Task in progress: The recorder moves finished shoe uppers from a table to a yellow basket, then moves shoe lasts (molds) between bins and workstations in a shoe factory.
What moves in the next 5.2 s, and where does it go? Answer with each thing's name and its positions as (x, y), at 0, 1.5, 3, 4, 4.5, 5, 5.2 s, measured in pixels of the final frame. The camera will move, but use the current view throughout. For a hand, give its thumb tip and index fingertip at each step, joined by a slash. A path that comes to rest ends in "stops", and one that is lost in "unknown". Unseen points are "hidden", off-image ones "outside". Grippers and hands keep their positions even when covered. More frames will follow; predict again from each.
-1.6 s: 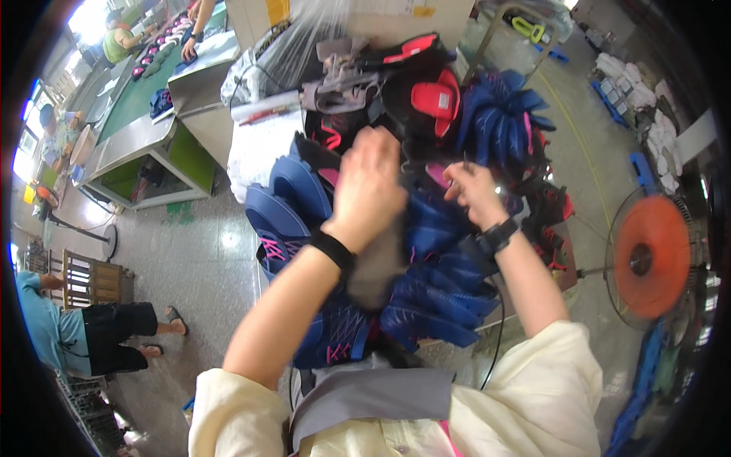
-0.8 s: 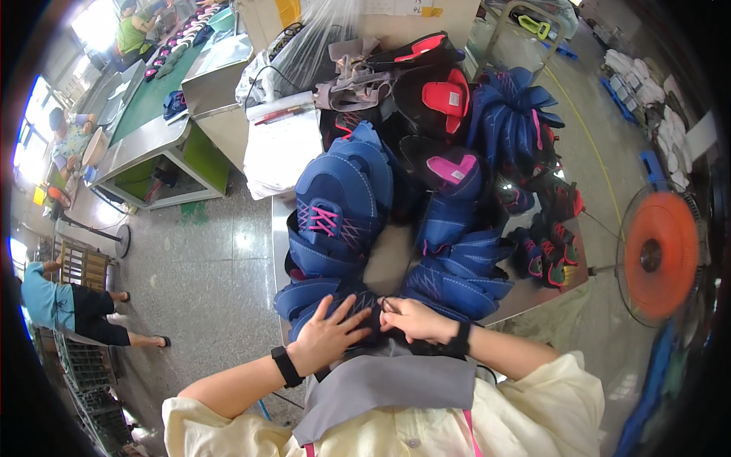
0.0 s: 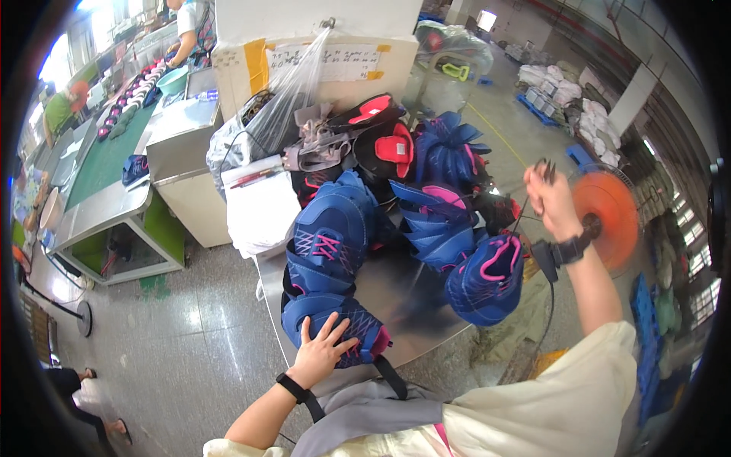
stack of navy shoe uppers with pink lining: (457, 246) (192, 427) hidden hidden hidden hidden hidden
black cord: (532, 192) (194, 358) hidden hidden hidden hidden (27, 227)
left hand: (339, 357)/(356, 341) (219, 401)/(202, 408) unknown
right hand: (529, 173)/(527, 182) (217, 254)/(201, 262) unknown

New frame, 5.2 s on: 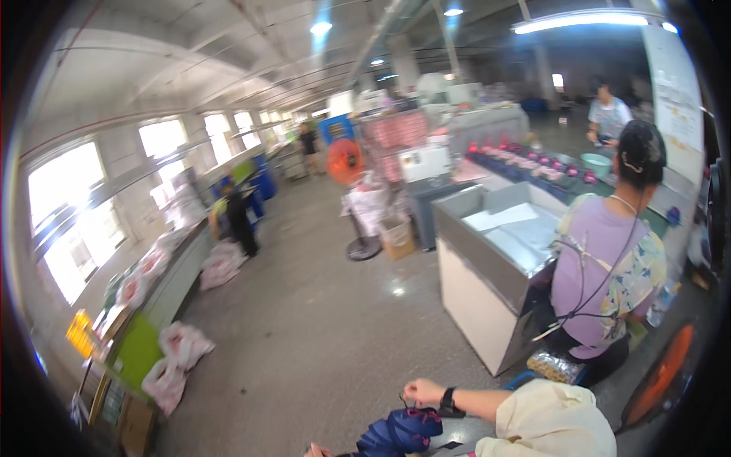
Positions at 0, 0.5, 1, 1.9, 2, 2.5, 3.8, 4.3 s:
stack of navy shoe uppers with pink lining: (395, 435) (465, 175) (528, 218) (528, 218) (528, 218) (528, 218) hidden hidden
black cord: (404, 401) (506, 202) (497, 259) (492, 438) outside outside hidden hidden
left hand: (316, 443)/(331, 451) (410, 214)/(417, 223) (457, 280)/(464, 275) (379, 428)/(383, 446) (372, 442)/outside outside unknown
right hand: (406, 393)/(407, 396) (506, 208)/(503, 212) (486, 271)/(487, 273) (379, 446)/(377, 442) outside outside unknown

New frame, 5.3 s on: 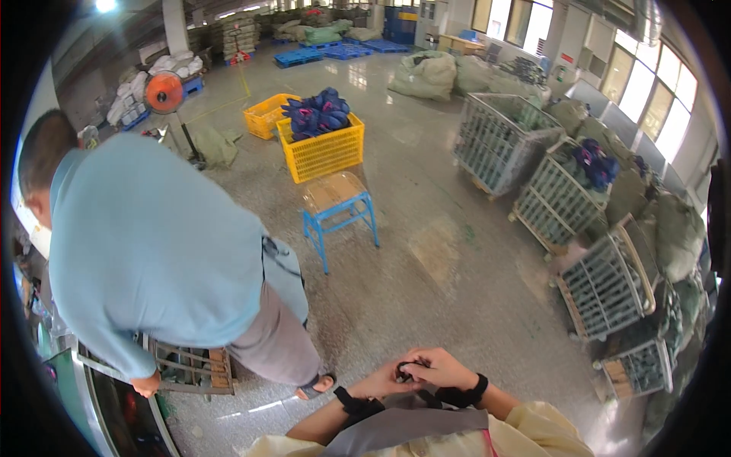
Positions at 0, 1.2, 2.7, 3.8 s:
stack of navy shoe uppers with pink laces: (115, 174) (115, 174) (121, 186) (71, 184)
black cord: (405, 371) (198, 207) hidden (60, 193)
left hand: (416, 385)/(425, 363) (191, 202)/(191, 207) (107, 182)/(109, 174) (61, 189)/(58, 191)
right hand: (406, 371)/(402, 368) (228, 195)/(223, 200) (143, 175)/(145, 187) (99, 179)/(99, 177)

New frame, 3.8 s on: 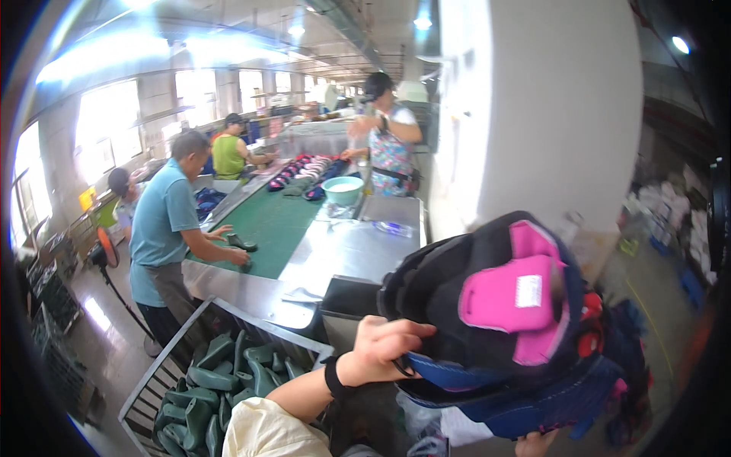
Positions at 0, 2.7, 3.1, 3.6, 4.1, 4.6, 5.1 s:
stack of navy shoe uppers with pink laces: (508, 337) (360, 266) (360, 266) (360, 266) (360, 266) (360, 266) hidden
black cord: (403, 367) (292, 287) (106, 392) hidden hidden hidden hidden
left hand: (429, 360)/(413, 345) (294, 286)/(283, 273) (100, 379)/(82, 370) unknown
right hand: (523, 433)/(542, 410) (406, 306)/(405, 287) (357, 322)/(356, 311) unknown

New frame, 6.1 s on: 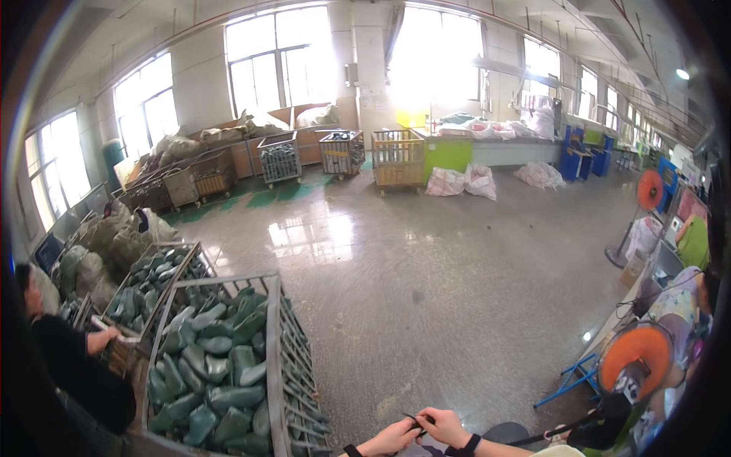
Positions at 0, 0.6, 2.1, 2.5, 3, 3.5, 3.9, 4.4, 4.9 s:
black cord: (418, 423) hidden (326, 147) (398, 152) hidden hidden hidden hidden hidden
left hand: (418, 429)/(422, 427) (400, 278)/(404, 283) (326, 145)/(327, 144) (351, 121)/(351, 122) (389, 134)/(390, 134) (382, 171)/(382, 171) (384, 175)/(382, 176) (386, 176)/(385, 177) (397, 174)/(403, 172)
right hand: (418, 420)/(416, 410) (399, 277)/(396, 274) (374, 155)/(373, 157) (396, 152)/(397, 153) (393, 149)/(401, 147) stops

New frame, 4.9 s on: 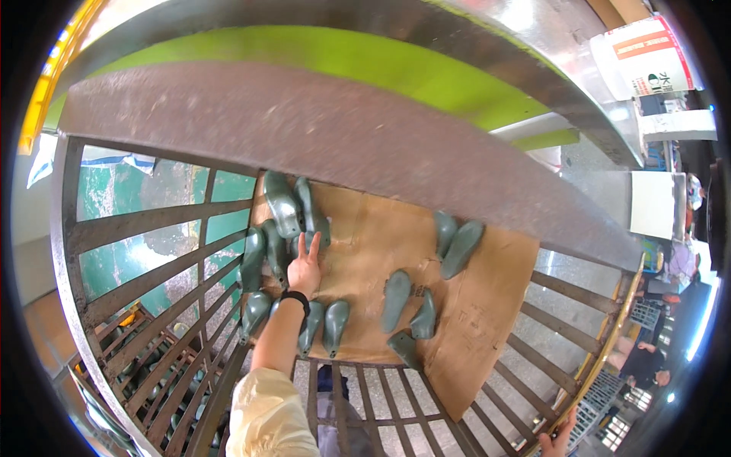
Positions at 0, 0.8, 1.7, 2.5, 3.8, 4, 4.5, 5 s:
green shoe last: (461, 248) hidden (449, 293) (352, 347) outside hidden outside (628, 394)
left hand: (319, 265)/(314, 235) (367, 280)/(364, 277) (435, 319)/(426, 311) (350, 357)/(338, 350) outside unknown
right hand: (544, 434)/(573, 408) (530, 442)/(562, 414) (533, 444)/(550, 422) (548, 431)/(563, 410) (519, 454)/(537, 437) outside (554, 455)/(556, 445) (605, 392)/(605, 383)

